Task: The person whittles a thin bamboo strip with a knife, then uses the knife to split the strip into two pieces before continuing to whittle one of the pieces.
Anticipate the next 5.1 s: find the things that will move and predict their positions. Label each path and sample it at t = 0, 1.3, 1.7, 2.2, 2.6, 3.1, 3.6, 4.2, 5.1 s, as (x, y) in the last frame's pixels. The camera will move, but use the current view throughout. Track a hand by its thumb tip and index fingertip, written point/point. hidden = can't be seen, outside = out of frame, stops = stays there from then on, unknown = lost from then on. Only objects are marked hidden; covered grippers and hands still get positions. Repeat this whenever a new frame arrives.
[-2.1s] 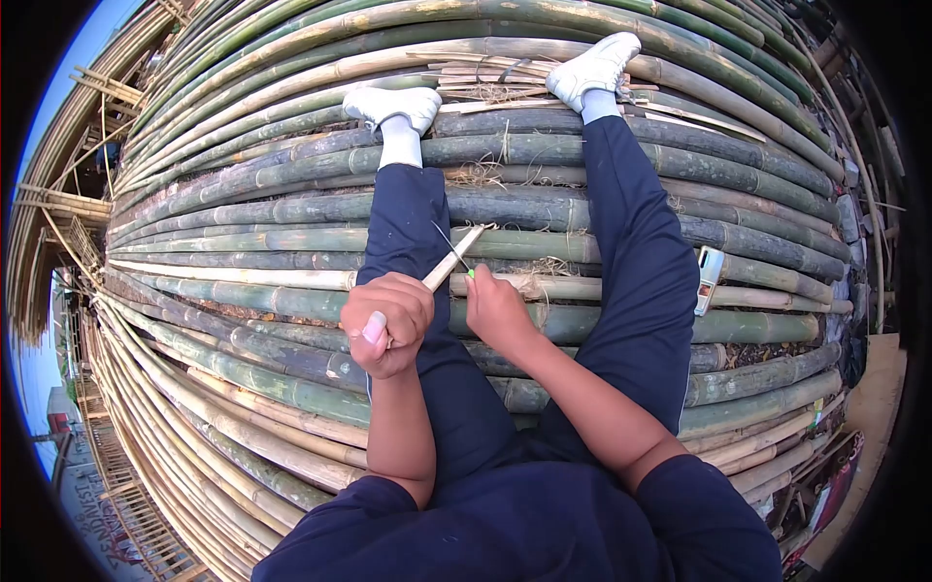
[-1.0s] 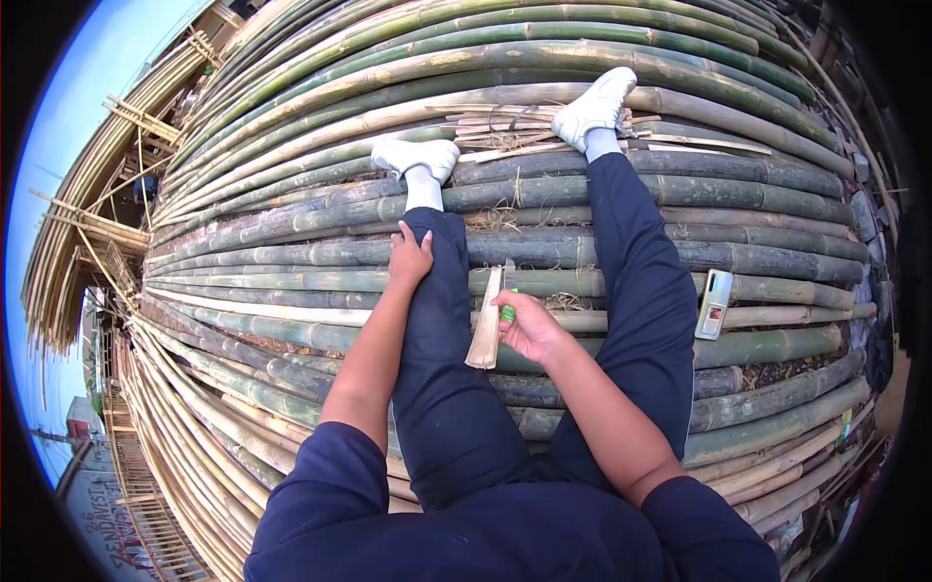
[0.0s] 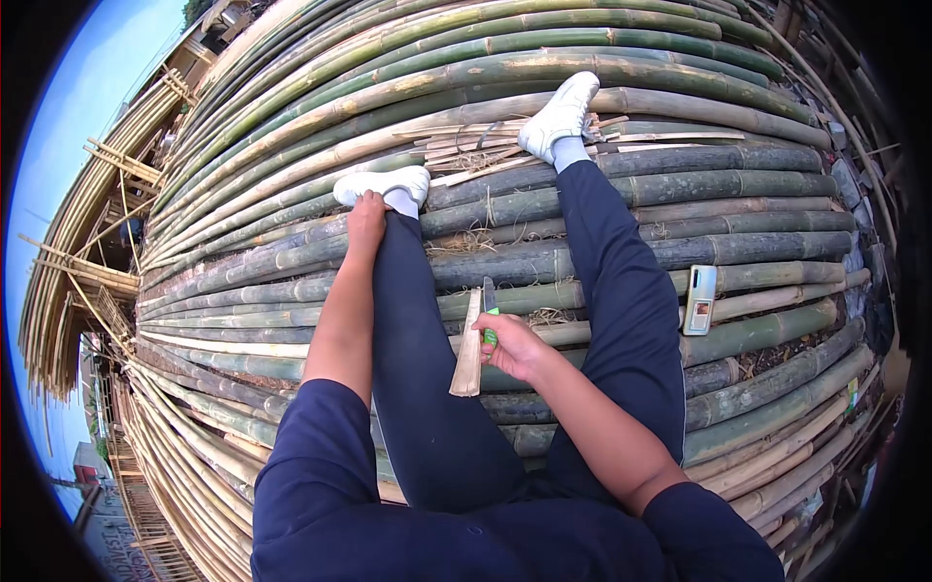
thin bamboo strip: (469, 345) (375, 338) (414, 306) (443, 292) (454, 277) (436, 280) (430, 281) (425, 275) (409, 296)
green-handled knife: (491, 313) (556, 258) (558, 258) (554, 260) (547, 266) (449, 286) (479, 271) (439, 289) (428, 285)
left hand: (392, 206)/(384, 204) (249, 411)/(329, 385) (326, 378)/(376, 360) (395, 359)/(422, 326) (433, 317)/(438, 299) (380, 304)/(403, 327) (385, 312)/(397, 340) (374, 307)/(386, 333) (347, 314)/(363, 338)
right hand: (475, 323)/(478, 326) (548, 258)/(547, 268) (549, 257)/(549, 266) (545, 258)/(545, 269) (538, 264)/(539, 274) (459, 293)/(473, 303) (480, 281)/(490, 284) (445, 296)/(457, 300) (432, 294)/(444, 293)

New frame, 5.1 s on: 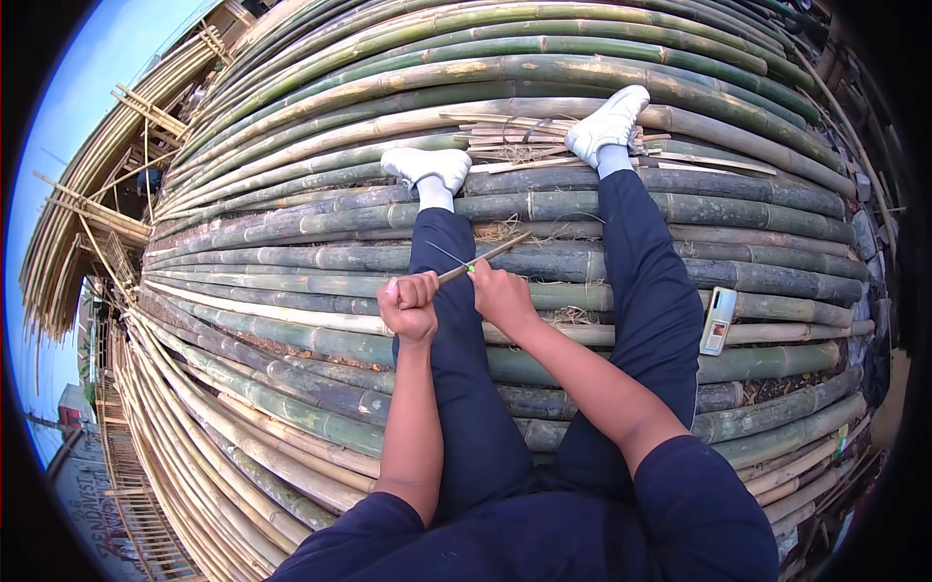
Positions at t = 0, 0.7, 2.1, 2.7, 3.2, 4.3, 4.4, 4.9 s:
thin bamboo strip: (457, 272) (484, 269) (471, 275) (470, 270) (477, 267) (470, 266) (471, 266) (477, 270)
green-handled knife: (469, 266) (489, 274) (496, 258) (484, 276) (517, 260) (512, 263) (491, 270) (482, 275)
left hand: (391, 282)/(402, 309) (440, 296)/(444, 320) (417, 287)/(424, 314) (418, 288)/(423, 314) (443, 291)/(446, 314) (420, 284)/(426, 312) (424, 284)/(428, 313) (420, 291)/(423, 316)
right hand: (472, 275)/(483, 276) (492, 287)/(504, 290) (496, 263)/(508, 265) (485, 290)/(498, 291) (520, 268)/(529, 272) (513, 267)/(521, 277) (495, 275)/(506, 284) (483, 284)/(498, 287)

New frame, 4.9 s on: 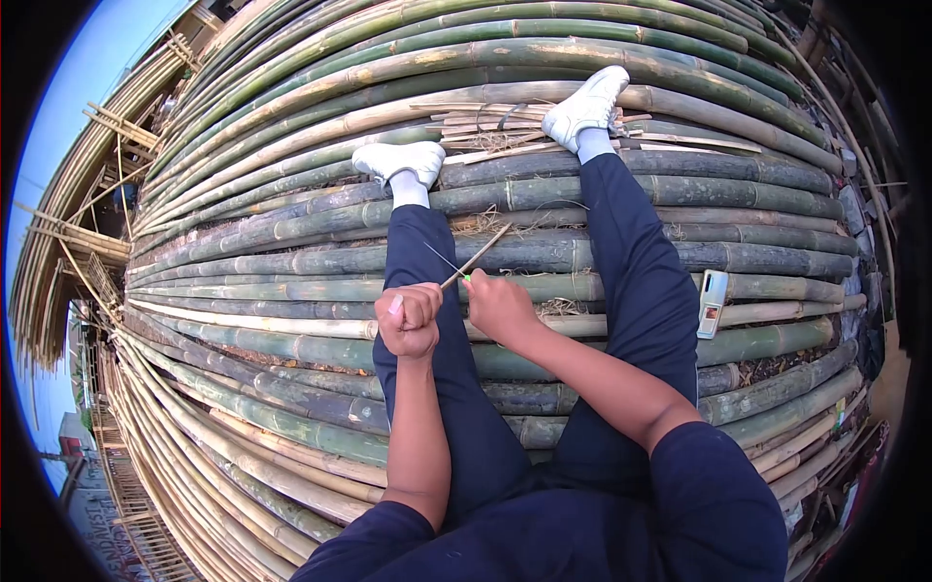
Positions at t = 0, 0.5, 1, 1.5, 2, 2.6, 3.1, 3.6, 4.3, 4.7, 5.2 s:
green-handled knife: (463, 275) (469, 277) (489, 260) (475, 265) (471, 269) (475, 260) (467, 269) (499, 257) (467, 270) (480, 258) (480, 257)
left hand: (397, 302)/(403, 326) (419, 308)/(424, 328) (403, 298)/(408, 325) (419, 300)/(420, 325) (411, 300)/(415, 326) (403, 299)/(409, 326) (407, 299)/(411, 325) (406, 296)/(411, 323) (388, 295)/(398, 323) (396, 295)/(403, 323) (387, 295)/(397, 321)
right hand: (465, 284)/(481, 286) (473, 285)/(487, 294) (491, 265)/(501, 273) (485, 270)/(494, 275) (473, 279)/(483, 285) (478, 269)/(490, 276) (475, 274)/(487, 282) (493, 267)/(501, 272) (474, 276)/(486, 285) (483, 266)/(493, 274) (479, 265)/(489, 273)

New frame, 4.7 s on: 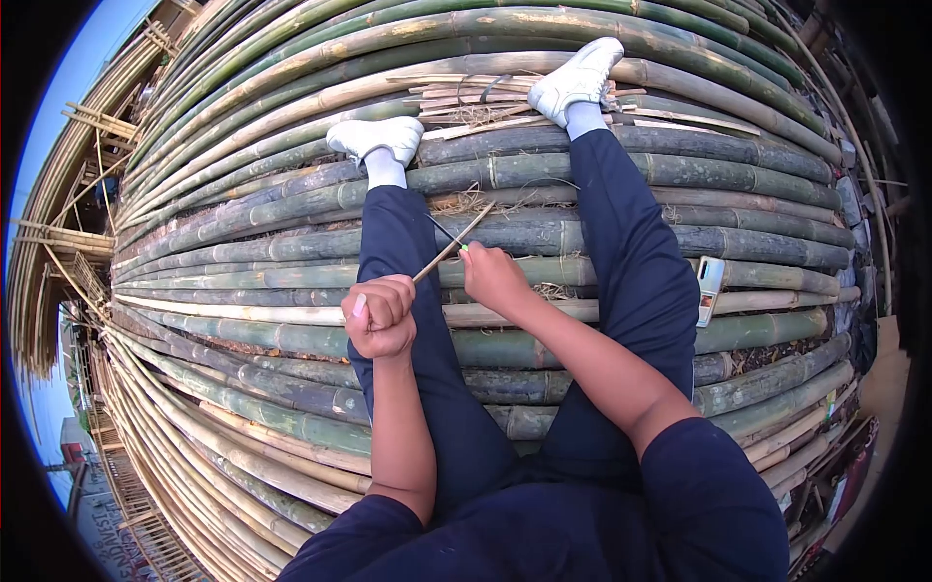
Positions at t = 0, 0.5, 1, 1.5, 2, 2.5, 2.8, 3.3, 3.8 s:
green-handled knife: (460, 244) (461, 244) (450, 253) (480, 237) (458, 243) (457, 242) (440, 255) (483, 236) (452, 242)

